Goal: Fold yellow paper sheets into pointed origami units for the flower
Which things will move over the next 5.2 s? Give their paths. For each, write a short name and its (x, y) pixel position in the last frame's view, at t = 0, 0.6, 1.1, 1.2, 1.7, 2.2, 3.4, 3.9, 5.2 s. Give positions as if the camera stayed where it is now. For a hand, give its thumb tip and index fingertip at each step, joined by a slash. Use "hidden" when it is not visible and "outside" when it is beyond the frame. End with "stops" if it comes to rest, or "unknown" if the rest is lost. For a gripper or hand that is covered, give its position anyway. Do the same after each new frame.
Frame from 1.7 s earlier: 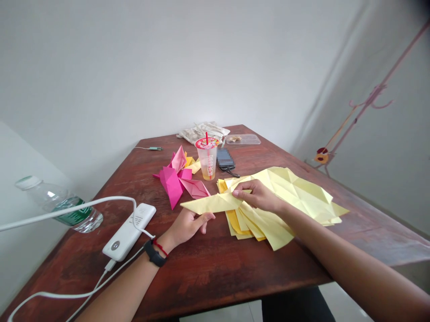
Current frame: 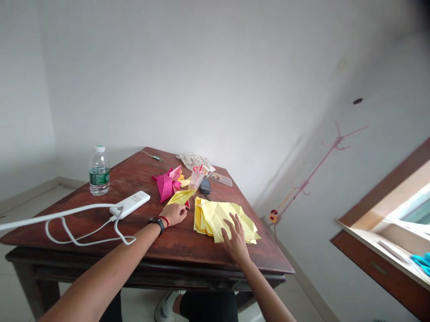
creased yellow paper sheet: (230, 220) (230, 220) (230, 220) (233, 219) (234, 219) (236, 217) hidden (228, 207) (213, 228)
left hand: (186, 212)/(187, 216) (187, 216)/(185, 216) (187, 216)/(186, 214) (187, 216)/(186, 214) (186, 216)/(186, 213) (185, 215)/(184, 213) (202, 226)/(203, 208) (213, 210)/(209, 206) (201, 211)/(204, 204)
right hand: (224, 231)/(223, 222) (217, 244)/(222, 223) (230, 239)/(227, 225) (235, 238)/(230, 226) (235, 238)/(232, 227) (238, 231)/(233, 234) unknown

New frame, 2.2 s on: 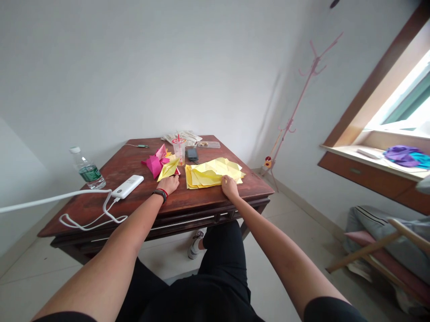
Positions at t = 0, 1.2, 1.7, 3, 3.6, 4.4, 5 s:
creased yellow paper sheet: (219, 168) hidden (207, 161) (201, 182) stops
left hand: (177, 181)/(177, 180) (192, 183)/(190, 170) (195, 168)/(192, 167) (187, 172)/(190, 168) (189, 172)/(188, 169) stops

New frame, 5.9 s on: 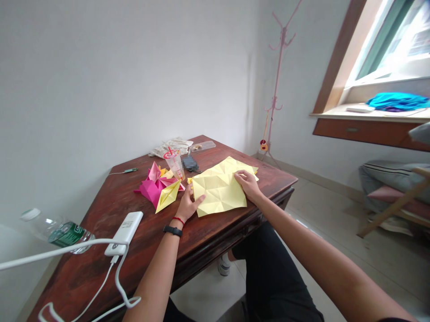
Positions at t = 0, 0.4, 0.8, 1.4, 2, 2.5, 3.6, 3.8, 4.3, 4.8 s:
creased yellow paper sheet: (218, 192) (211, 185) (209, 184) (214, 196) (215, 199) (218, 204) (208, 185) (209, 186) (211, 187) (211, 190)
left hand: (205, 198)/(198, 184) (194, 188)/(194, 187) (190, 188)/(190, 189) (187, 185)/(196, 186) (190, 188)/(203, 187) (202, 202)/(208, 194) (192, 201)/(196, 182) (192, 201)/(197, 183) (197, 199)/(198, 184) (201, 197)/(201, 190)
right hand: (235, 176)/(235, 177) (234, 176)/(232, 176) (229, 181)/(227, 183) (231, 180)/(227, 179) (230, 180)/(227, 180) (229, 182)/(227, 182) (231, 177)/(228, 181) (231, 177)/(228, 181) (231, 177)/(228, 181) (231, 178)/(226, 177)

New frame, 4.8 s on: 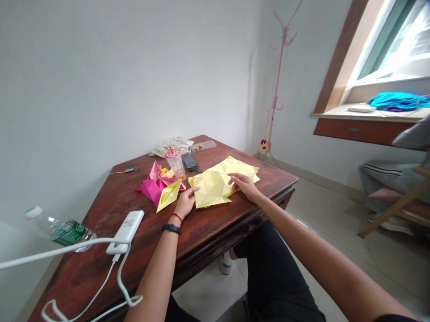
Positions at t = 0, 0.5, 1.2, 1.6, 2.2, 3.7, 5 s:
creased yellow paper sheet: (212, 189) (213, 190) (214, 185) (210, 181) (213, 191) (210, 195) (199, 187)
left hand: (201, 197)/(201, 189) (201, 196)/(202, 189) (203, 194)/(202, 191) (198, 189)/(198, 191) (198, 194)/(200, 188) (200, 192)/(198, 189) (183, 186)/(184, 179)
right hand: (231, 177)/(227, 176) (223, 187)/(223, 191) (227, 182)/(222, 187) (228, 185)/(223, 183) (226, 187)/(222, 177) (229, 180)/(225, 183) (211, 183)/(211, 166)

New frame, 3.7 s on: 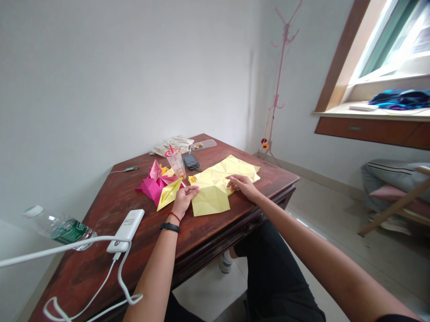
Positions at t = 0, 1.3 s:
creased yellow paper sheet: (210, 194) (199, 186)
left hand: (200, 191)/(199, 188) (184, 185)/(184, 178)
right hand: (230, 179)/(226, 181) (212, 182)/(212, 165)

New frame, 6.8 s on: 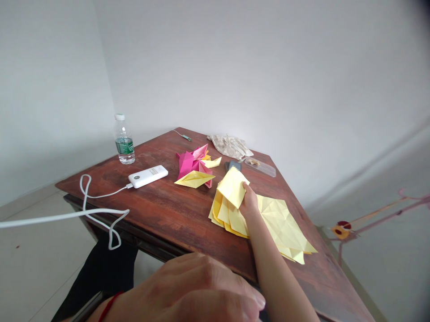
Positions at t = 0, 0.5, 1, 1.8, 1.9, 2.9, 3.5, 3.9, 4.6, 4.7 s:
creased yellow paper sheet: (232, 187) (233, 186) (232, 186) (232, 185) (231, 185) (237, 187) (236, 189) (229, 195) (223, 201) (223, 201)
plastic cup with red straw: hidden (202, 219) (159, 155) hidden hidden (172, 150) stops
right hand: (242, 184)/(238, 182) (242, 184)/(238, 182) (241, 183)/(239, 182) (242, 181)/(240, 181) (242, 181)/(240, 181) (250, 183)/(247, 187) (248, 184)/(246, 186) (244, 180)/(238, 187) (234, 181)/(232, 190) (234, 181)/(232, 190)

